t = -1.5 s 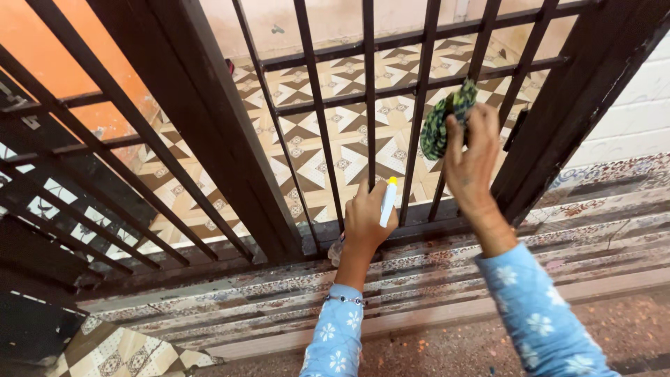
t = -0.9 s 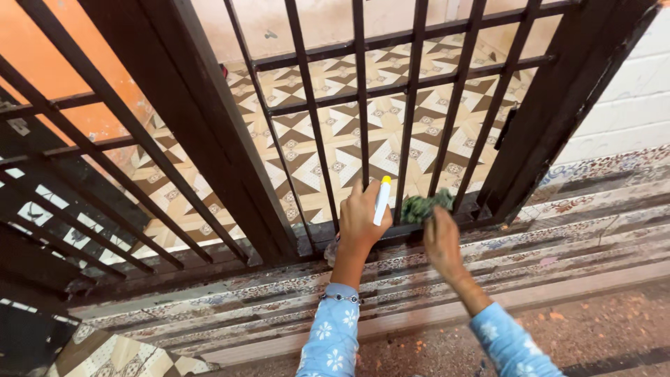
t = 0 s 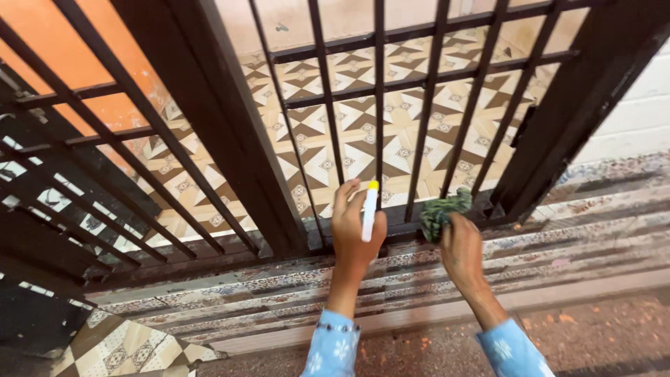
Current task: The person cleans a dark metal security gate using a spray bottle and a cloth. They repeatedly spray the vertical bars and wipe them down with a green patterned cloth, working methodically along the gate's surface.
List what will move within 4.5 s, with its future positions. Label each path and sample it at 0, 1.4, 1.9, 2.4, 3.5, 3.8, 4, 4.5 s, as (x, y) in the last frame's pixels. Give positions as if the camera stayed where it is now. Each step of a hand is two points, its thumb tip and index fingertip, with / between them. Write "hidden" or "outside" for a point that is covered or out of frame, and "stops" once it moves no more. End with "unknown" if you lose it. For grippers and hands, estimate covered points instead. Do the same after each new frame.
clear spray bottle with white head and yellow nozzle: (368, 216) (326, 207) (320, 211) stops
green patterned cloth: (443, 212) (416, 126) (407, 197) (426, 134) (408, 206) (377, 137) (381, 160) (382, 219)
left hand: (372, 212)/(371, 189) (329, 201)/(323, 186) (325, 203)/(321, 187) (326, 205)/(324, 191) stops
right hand: (447, 223)/(446, 213) (418, 127)/(408, 126) (410, 206)/(408, 201) (426, 149)/(430, 139) (415, 229)/(415, 220) (372, 145)/(373, 135) (375, 176)/(371, 167) (372, 232)/(374, 229)

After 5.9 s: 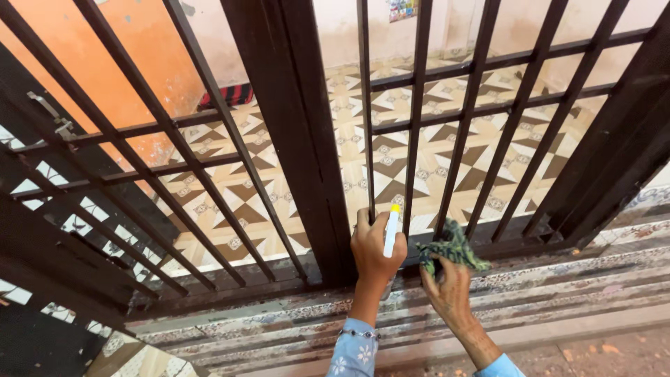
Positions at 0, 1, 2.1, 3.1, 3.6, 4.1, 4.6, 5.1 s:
clear spray bottle with white head and yellow nozzle: (390, 235) (389, 235) (389, 237) (339, 237) (341, 238) (340, 249) stops
green patterned cloth: (450, 250) (433, 245) (444, 250) (412, 244) (408, 150) (398, 247) (399, 161) (391, 248)
left hand: (393, 231)/(390, 213) (393, 229)/(392, 212) (393, 234)/(391, 215) (347, 230)/(350, 214) (348, 234)/(354, 214) (349, 241)/(355, 225) stops
right hand: (424, 270)/(431, 260) (427, 253)/(431, 243) (444, 257)/(448, 252) (404, 256)/(409, 242) (426, 158)/(434, 137) (403, 252)/(417, 231) (410, 152)/(408, 149) (402, 253)/(402, 231)

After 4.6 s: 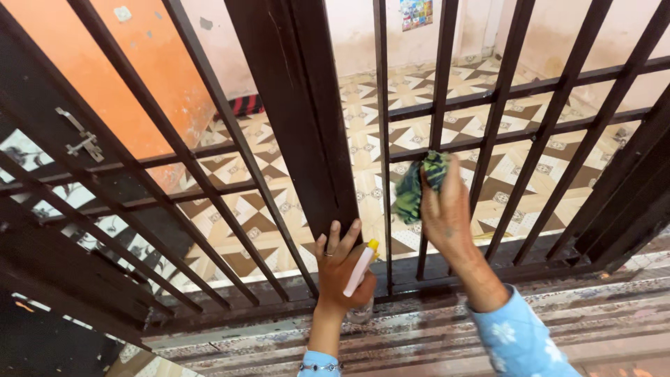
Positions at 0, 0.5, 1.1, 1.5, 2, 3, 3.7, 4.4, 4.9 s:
clear spray bottle with white head and yellow nozzle: (357, 272) (358, 275) (359, 276) (351, 283) stops
green patterned cloth: (418, 184) (409, 270) (387, 196) (381, 233) (387, 215) (382, 197) (380, 261) (378, 252) (425, 274)
left hand: (363, 266)/(371, 246) (363, 270)/(369, 250) (367, 270)/(371, 252) (360, 274)/(366, 261) (355, 278)/(367, 262) stops
right hand: (429, 176)/(427, 172) (420, 275)/(420, 252) (387, 200)/(392, 176) (382, 244)/(384, 225) (395, 231)/(393, 204) (390, 200)/(387, 180) (388, 276)/(391, 246) (385, 267)/(386, 244) (433, 301)/(433, 280)

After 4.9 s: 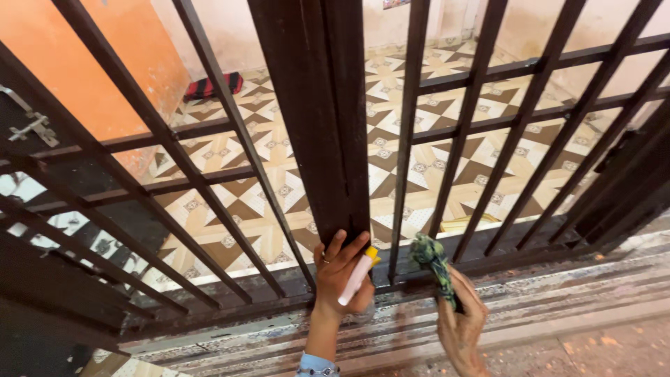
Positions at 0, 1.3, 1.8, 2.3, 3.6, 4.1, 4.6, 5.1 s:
clear spray bottle with white head and yellow nozzle: (355, 280) (390, 299) (433, 287) (427, 287) (454, 247) (450, 252) (444, 254) (451, 258)
green patterned cloth: (433, 264) (448, 283) (419, 247) (439, 253) hidden (512, 282) (463, 245) (472, 263)
left hand: (362, 273)/(372, 255) (394, 286)/(391, 262) (438, 287)/(437, 261) (432, 291)/(431, 278) (468, 251)/(468, 242) (465, 255)/(466, 242) (457, 253)/(453, 247) (464, 260)/(462, 242)
right hand: (442, 292)/(443, 270) (473, 296)/(460, 261) (431, 276)/(430, 251) (446, 300)/(438, 264) (438, 276)/(430, 264) (530, 294)/(524, 264) (466, 271)/(458, 249) (477, 293)/(471, 260)

